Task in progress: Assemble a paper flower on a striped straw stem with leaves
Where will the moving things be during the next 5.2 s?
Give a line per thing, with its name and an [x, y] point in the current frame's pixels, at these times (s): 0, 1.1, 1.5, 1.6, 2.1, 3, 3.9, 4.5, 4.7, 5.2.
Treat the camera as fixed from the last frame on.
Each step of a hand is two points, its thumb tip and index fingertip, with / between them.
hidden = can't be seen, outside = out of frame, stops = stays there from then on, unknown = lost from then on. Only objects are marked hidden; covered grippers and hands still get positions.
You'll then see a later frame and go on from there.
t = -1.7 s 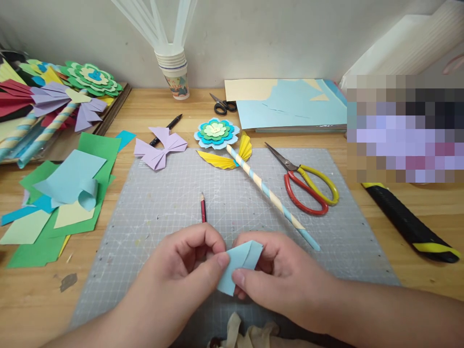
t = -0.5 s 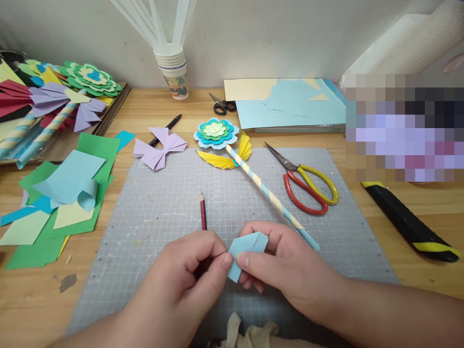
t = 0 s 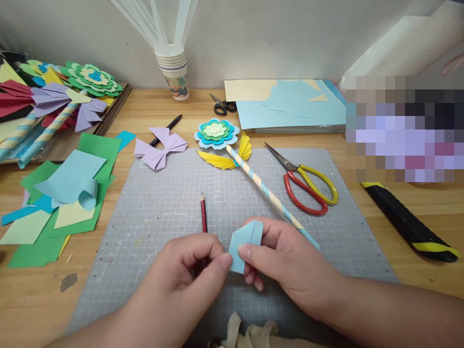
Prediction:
light blue folded paper: [245, 245] [231, 249] [237, 238] [236, 236] [232, 240] [228, 247] [226, 248] stops
left hand: [233, 256]/[224, 286] [224, 264]/[242, 270] [221, 264]/[244, 262] [220, 261]/[243, 258] [216, 258]/[234, 258] [238, 251]/[217, 257] [239, 251]/[224, 252] [236, 249]/[219, 257] [237, 249]/[219, 259] [233, 253]/[223, 259]
right hand: [232, 256]/[241, 260] [234, 250]/[240, 262] [239, 235]/[247, 247] [241, 231]/[249, 244] [239, 231]/[244, 249] [232, 257]/[245, 277] [233, 258]/[248, 274] [227, 253]/[236, 260] [227, 253]/[237, 259] [226, 262]/[240, 270]

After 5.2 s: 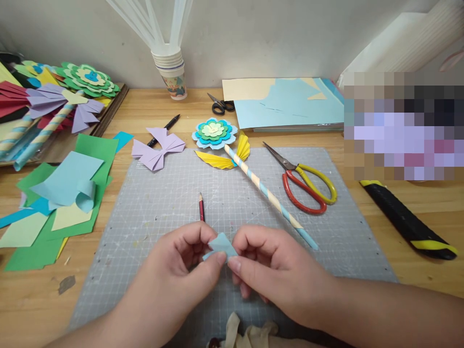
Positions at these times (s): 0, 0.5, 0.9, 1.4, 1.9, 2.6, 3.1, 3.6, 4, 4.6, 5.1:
light blue folded paper: [222, 246] [225, 241] [224, 248] [226, 253] [226, 246] [237, 237] [224, 265] [228, 290] [236, 267] [222, 249] [222, 269]
left hand: [231, 254]/[221, 260] [235, 251]/[224, 255] [231, 253]/[219, 257] [231, 254]/[220, 262] [241, 258]/[227, 260] [214, 234]/[204, 248] [228, 255]/[221, 261] [229, 274]/[224, 282] [208, 247]/[213, 245] [228, 250]/[217, 254] [230, 259]/[224, 271]
right hand: [224, 264]/[238, 271] [224, 254]/[240, 274] [225, 265]/[240, 283] [226, 271]/[239, 289] [230, 262]/[241, 288] [236, 253]/[245, 271] [233, 261]/[245, 278] [238, 280]/[251, 294] [240, 258]/[253, 271] [227, 265]/[239, 273] [235, 281]/[250, 287]

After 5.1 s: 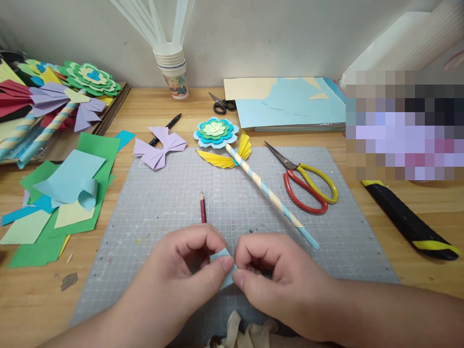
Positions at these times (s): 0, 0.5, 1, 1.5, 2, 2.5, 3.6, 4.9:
light blue folded paper: [223, 267] [228, 248] [229, 257] [239, 251] [242, 255] [241, 262] [237, 267] [235, 267]
left hand: [232, 257]/[226, 269] [227, 244]/[225, 263] [234, 253]/[225, 260] [230, 244]/[234, 253] [236, 250]/[234, 256] [242, 257]/[232, 260] [236, 252]/[225, 264] [233, 256]/[225, 270]
right hand: [236, 279]/[251, 285] [234, 262]/[249, 270] [231, 252]/[247, 271] [235, 243]/[250, 257] [237, 244]/[255, 258] [237, 253]/[257, 268] [236, 261]/[257, 274] [236, 258]/[255, 274]

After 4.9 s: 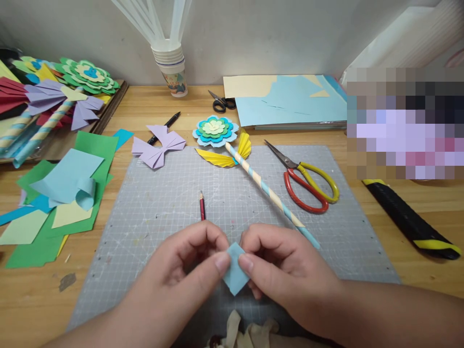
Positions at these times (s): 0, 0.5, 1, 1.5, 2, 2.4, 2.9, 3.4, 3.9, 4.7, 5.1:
light blue folded paper: [235, 268] [239, 242] [244, 242] [244, 247] [242, 248] [244, 247] [238, 252] [237, 255] [231, 252] stops
left hand: [232, 256]/[225, 271] [229, 241]/[231, 259] [240, 250]/[233, 256] [240, 255]/[233, 264] [241, 255]/[234, 267] [239, 253]/[228, 267] [234, 258]/[222, 282] [222, 249]/[228, 241] [225, 249]/[220, 257] [228, 252]/[220, 260] [230, 254]/[222, 261]
right hand: [235, 258]/[255, 274] [235, 245]/[251, 262] [236, 247]/[249, 260] [237, 253]/[258, 264] [236, 251]/[249, 268] [234, 254]/[261, 267] [235, 260]/[262, 271] [235, 245]/[239, 270] [227, 260]/[232, 263] [226, 264]/[238, 270] [225, 270]/[245, 275]

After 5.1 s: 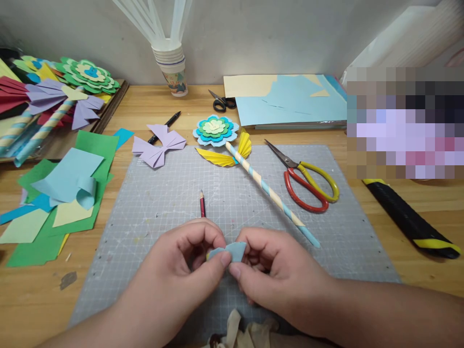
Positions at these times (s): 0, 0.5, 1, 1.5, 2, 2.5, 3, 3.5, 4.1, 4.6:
light blue folded paper: [230, 252] [229, 253] [229, 245] [229, 251] [229, 255] [232, 267] [239, 245] [245, 242] stops
left hand: [230, 253]/[223, 260] [235, 249]/[222, 257] [238, 248]/[222, 252] [231, 253]/[221, 257] [231, 252]/[223, 262] [237, 257]/[231, 269] [232, 248]/[224, 255] [239, 249]/[232, 259] [229, 240]/[226, 239] [231, 243]/[231, 246]
right hand: [225, 268]/[245, 273] [230, 271]/[239, 274] [227, 250]/[242, 268] [226, 261]/[246, 277] [229, 272]/[247, 281] [230, 284]/[245, 292] [227, 254]/[239, 261] [227, 256]/[244, 258] [232, 247]/[247, 259] [234, 249]/[250, 265]

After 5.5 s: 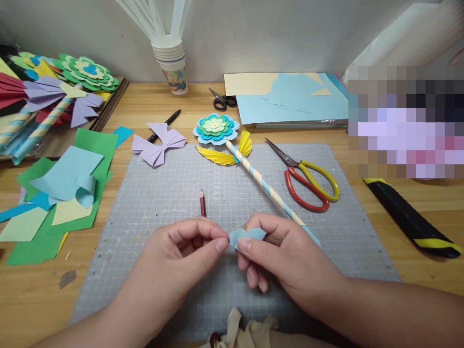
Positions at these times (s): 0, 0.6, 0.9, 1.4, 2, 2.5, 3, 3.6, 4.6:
light blue folded paper: [246, 237] [242, 242] [243, 240] [235, 237] [225, 250] [224, 251] [217, 247] [218, 249] [220, 255]
left hand: [232, 241]/[227, 246] [235, 246]/[224, 258] [224, 230]/[227, 245] [223, 237]/[220, 254] [231, 247]/[221, 254] [230, 242]/[221, 250] [219, 242]/[216, 255] [220, 245]/[216, 258] [228, 248]/[214, 255]
right hand: [229, 244]/[246, 255] [226, 253]/[243, 260] [227, 250]/[244, 260] [226, 250]/[239, 256] [229, 253]/[239, 255] [233, 239]/[241, 244] [237, 244]/[234, 241] [234, 244]/[234, 242] [230, 242]/[237, 256]

